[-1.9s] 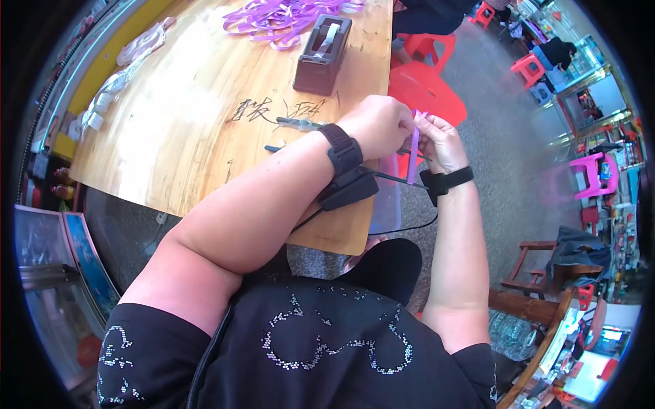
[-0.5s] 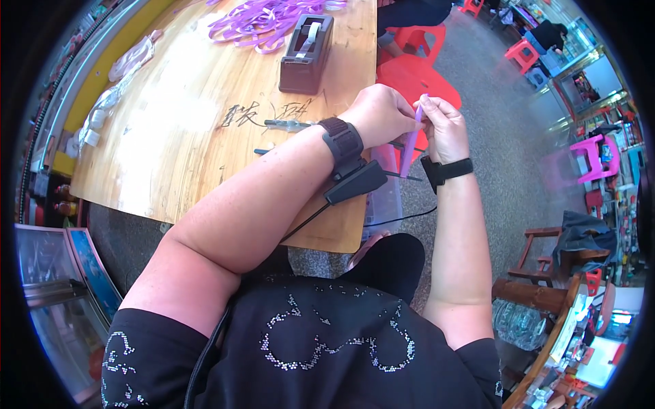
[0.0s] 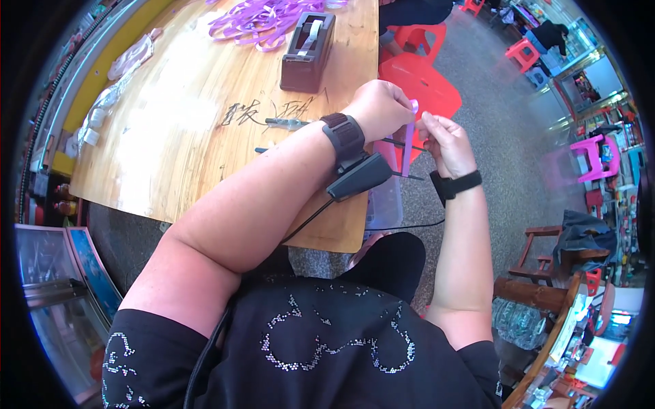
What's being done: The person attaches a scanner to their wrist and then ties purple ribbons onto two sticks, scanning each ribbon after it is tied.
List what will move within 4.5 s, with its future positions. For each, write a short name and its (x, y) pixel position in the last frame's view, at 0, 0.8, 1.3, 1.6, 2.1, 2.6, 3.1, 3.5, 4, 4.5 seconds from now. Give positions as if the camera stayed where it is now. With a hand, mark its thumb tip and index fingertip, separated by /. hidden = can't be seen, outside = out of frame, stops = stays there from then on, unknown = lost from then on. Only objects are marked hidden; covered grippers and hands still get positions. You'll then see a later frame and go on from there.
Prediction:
purple ribbon: (408, 141) (406, 155) (405, 162) (407, 161) (409, 162) (410, 164) (409, 166) (409, 179) (422, 134) (422, 141)
left hand: (415, 111)/(409, 116) (406, 126)/(405, 121) (405, 140)/(402, 135) (407, 140)/(402, 138) (408, 142)/(403, 141) (408, 142)/(405, 139) (409, 137)/(405, 137) (408, 149)/(418, 149) (422, 153)/(420, 150) (431, 124)/(430, 128)
right hand: (426, 116)/(419, 122) (410, 128)/(403, 126) (406, 132)/(396, 132) (414, 149)/(405, 141) (403, 157)/(392, 151) (400, 182)/(386, 187) (411, 188)/(397, 201) (419, 203)/(405, 220) (489, 144)/(468, 136) (424, 139)/(415, 134)

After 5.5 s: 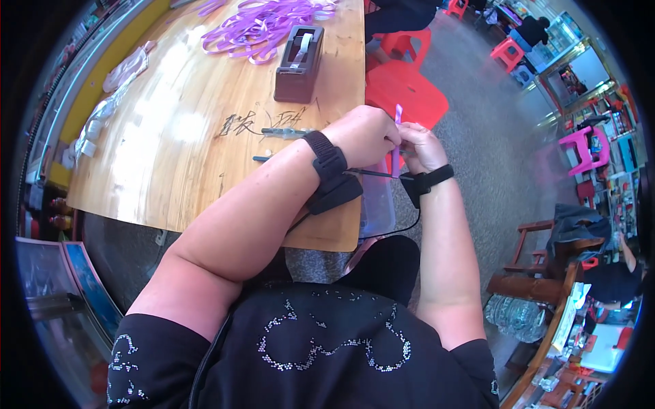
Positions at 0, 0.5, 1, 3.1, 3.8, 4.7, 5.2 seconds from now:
purple ribbon: (396, 151) (396, 164) (397, 164) (394, 164) (388, 163) (379, 163) (386, 163)
right hand: (397, 126)/(394, 127) (400, 155)/(392, 146) (395, 161)/(383, 150) (388, 192)/(380, 190) (390, 188)/(386, 185) (383, 167)/(377, 156) (379, 169)/(373, 166)

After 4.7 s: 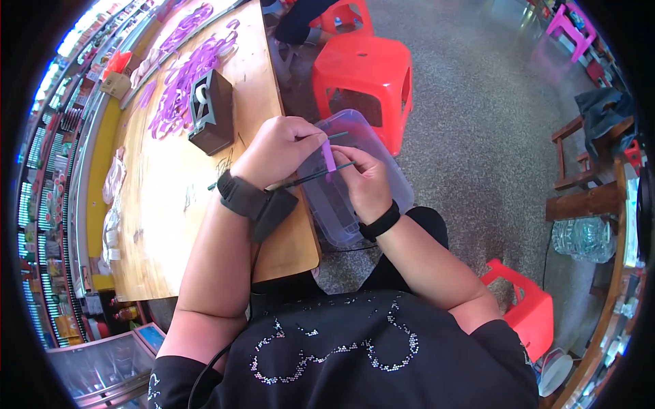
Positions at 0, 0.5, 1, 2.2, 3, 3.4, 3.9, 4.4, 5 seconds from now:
purple ribbon: (329, 156) (336, 153) (346, 149) (353, 147) (352, 146) (354, 145) (347, 150) (350, 146) (340, 152)
left hand: (320, 138)/(320, 140) (324, 137)/(322, 135) (330, 132)/(332, 134) (336, 128)/(333, 133) (329, 133)/(331, 131) (334, 129)/(329, 133) (329, 137)/(329, 140) (333, 131)/(331, 137) (327, 136)/(324, 141)
right hand: (336, 158)/(328, 150) (335, 162)/(327, 162) (346, 166)/(339, 171) (356, 170)/(351, 165) (349, 176)/(346, 175) (358, 172)/(358, 173) (363, 163)/(361, 158) (356, 155)/(346, 154) (344, 164)/(339, 168)

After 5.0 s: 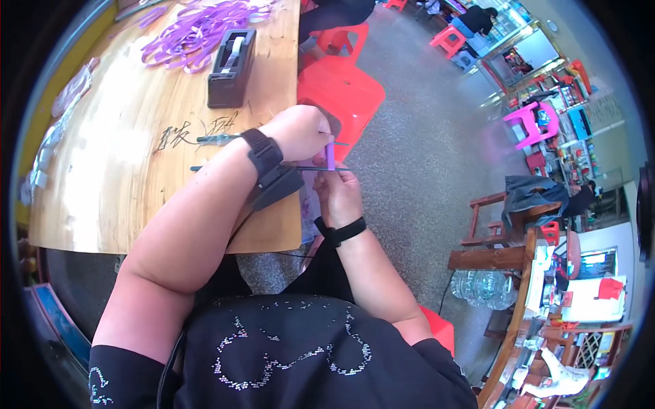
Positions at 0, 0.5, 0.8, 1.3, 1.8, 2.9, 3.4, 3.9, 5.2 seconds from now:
purple ribbon: (330, 156) (338, 156) (341, 158) (335, 156) (336, 157) (345, 158) (354, 176) (338, 155) (345, 161)
small piece of clear tape: hidden hidden hidden hidden hidden (255, 68) (236, 79) (299, 78) hidden
left hand: (328, 139)/(320, 142) (334, 136)/(328, 138) (334, 138)/(331, 141) (330, 132)/(330, 133) (336, 195)/(338, 197) (346, 157)/(362, 185) (354, 170)/(363, 187) (351, 175)/(355, 196) (341, 184)/(354, 179)
right hand: (326, 168)/(321, 170) (334, 172)/(326, 174) (337, 181)/(329, 186) (335, 182)/(328, 184) (338, 176)/(331, 184) (257, 60)/(258, 69) (239, 82)/(240, 87) (303, 92)/(308, 99) (357, 170)/(342, 169)

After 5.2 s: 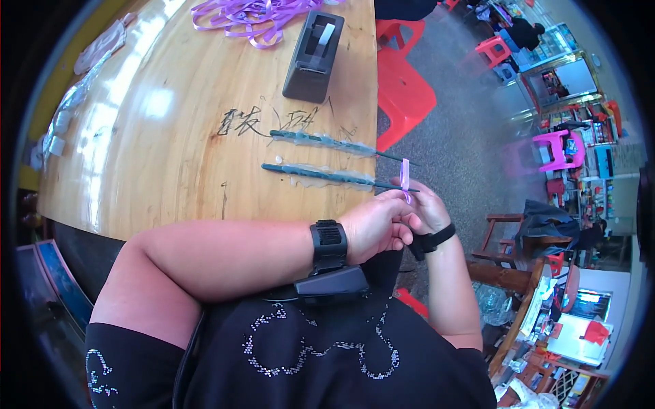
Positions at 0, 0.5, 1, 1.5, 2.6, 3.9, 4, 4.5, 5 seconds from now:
left hand: (408, 207)/(415, 200) (408, 207)/(412, 197) (412, 214)/(415, 203) (413, 216)/(416, 204) (413, 215)/(417, 204) (415, 232)/(401, 242) (414, 227)/(402, 237) (304, 163)/(304, 171) (226, 4)/(225, 2)
right hand: (411, 184)/(395, 180) (404, 177)/(394, 179) (425, 170)/(404, 178) (412, 177)/(404, 180) (411, 172)/(397, 175) (406, 241)/(400, 231) (406, 246)/(401, 236) (400, 259)/(396, 249) (390, 232)/(385, 224)

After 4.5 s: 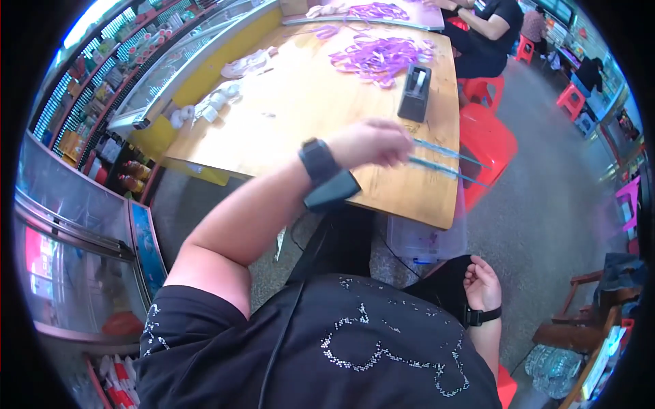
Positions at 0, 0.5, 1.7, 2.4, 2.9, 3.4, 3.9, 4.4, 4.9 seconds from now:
purple ribbon: hidden hidden (311, 68) (345, 92) (378, 129) (412, 173) (582, 163) (530, 219) (524, 212)
purple ribbon: hidden hidden hidden hidden hidden hidden (271, 61) (274, 103) (274, 103)
left hand: (404, 138)/(404, 146) (345, 56)/(344, 55) (293, 15)/(298, 15) outside (467, 90)/(473, 92) (360, 141)/(358, 133) (243, 44)/(244, 47) (329, 31)/(326, 28) (515, 223)/(516, 214)
right hand: (477, 265)/(474, 256) (470, 241)/(466, 234) (467, 249)/(463, 243) (486, 238)/(482, 230) (477, 196)/(482, 156) (457, 183)/(449, 182) (599, 210)/(596, 196) (546, 210)/(540, 203) (534, 208)/(529, 200)

